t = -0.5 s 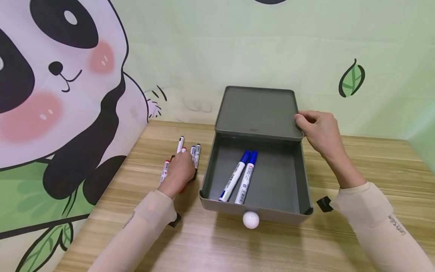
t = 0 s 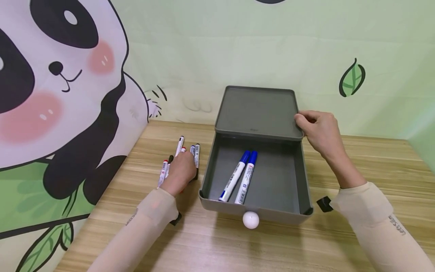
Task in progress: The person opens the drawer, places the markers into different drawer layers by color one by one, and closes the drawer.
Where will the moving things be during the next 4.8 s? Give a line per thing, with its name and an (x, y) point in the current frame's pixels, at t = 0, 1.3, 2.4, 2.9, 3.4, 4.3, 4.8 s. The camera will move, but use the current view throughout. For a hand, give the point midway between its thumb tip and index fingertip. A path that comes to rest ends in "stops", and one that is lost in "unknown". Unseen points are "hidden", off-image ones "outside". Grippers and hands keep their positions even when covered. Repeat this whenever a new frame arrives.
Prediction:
blue-capped white marker: (191, 159) (192, 159) (183, 148) (188, 142) (198, 138) (245, 157) (258, 167)
left hand: (190, 162) (190, 163) (185, 149) (189, 145) (200, 142) (243, 159) (256, 168)

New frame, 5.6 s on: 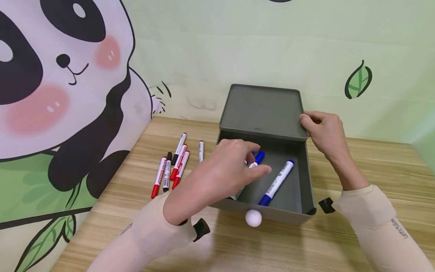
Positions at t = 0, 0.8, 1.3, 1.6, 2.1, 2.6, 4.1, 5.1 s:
dark gray drawer with white knob: (260, 178) (260, 178) (260, 178) (260, 178) (260, 178) (260, 178) (262, 171) (263, 150)
left hand: (259, 159) (213, 137) (188, 140) (183, 143) (186, 161) (199, 187) (254, 201) (256, 160)

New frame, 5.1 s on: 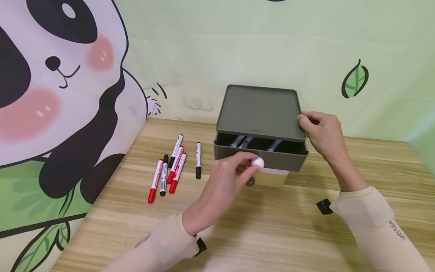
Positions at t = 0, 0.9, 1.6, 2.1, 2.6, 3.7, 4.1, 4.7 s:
white drawer with yellow knob: (267, 171) (267, 171) (267, 171) (267, 171) (257, 164) (254, 177) (253, 183) (254, 190)
left hand: (254, 162) (253, 149) (245, 159) (252, 165) (252, 166) (250, 192) (248, 202) (249, 221)

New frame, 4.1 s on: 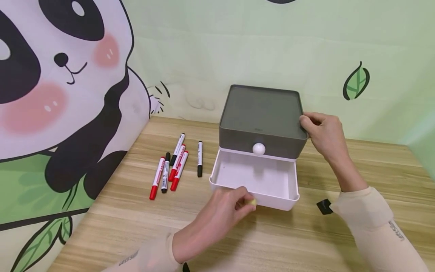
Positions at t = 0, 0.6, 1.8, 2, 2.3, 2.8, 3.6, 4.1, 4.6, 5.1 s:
white drawer with yellow knob: (255, 180) (256, 188) (255, 192) stops
left hand: (249, 200) (250, 219) (242, 221) (231, 210) (211, 190) (176, 164) (158, 163) (159, 168) (159, 171) (157, 173)

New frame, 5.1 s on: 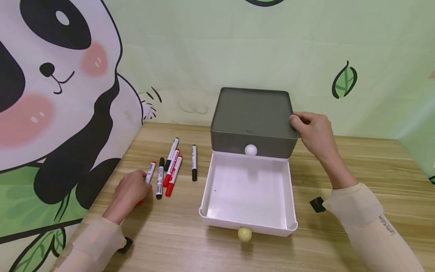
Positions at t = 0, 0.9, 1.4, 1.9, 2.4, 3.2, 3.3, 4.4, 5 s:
red-capped white marker: (147, 182) (137, 182) (136, 178) (141, 176) (148, 174) (166, 174) (169, 175) (201, 180) (220, 183)
left hand: (151, 178) (142, 177) (141, 173) (147, 171) (155, 169) (171, 169) (173, 169) (204, 174) (218, 181)

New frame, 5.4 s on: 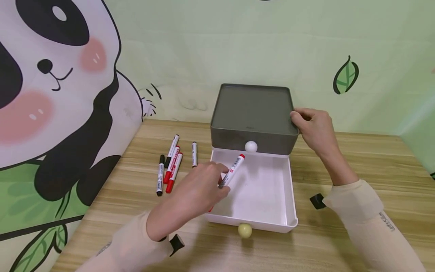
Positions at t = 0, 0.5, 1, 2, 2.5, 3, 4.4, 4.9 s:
left hand: (225, 179) (225, 182) (225, 180) (203, 161) (187, 155) (183, 155) (179, 166) (180, 165)

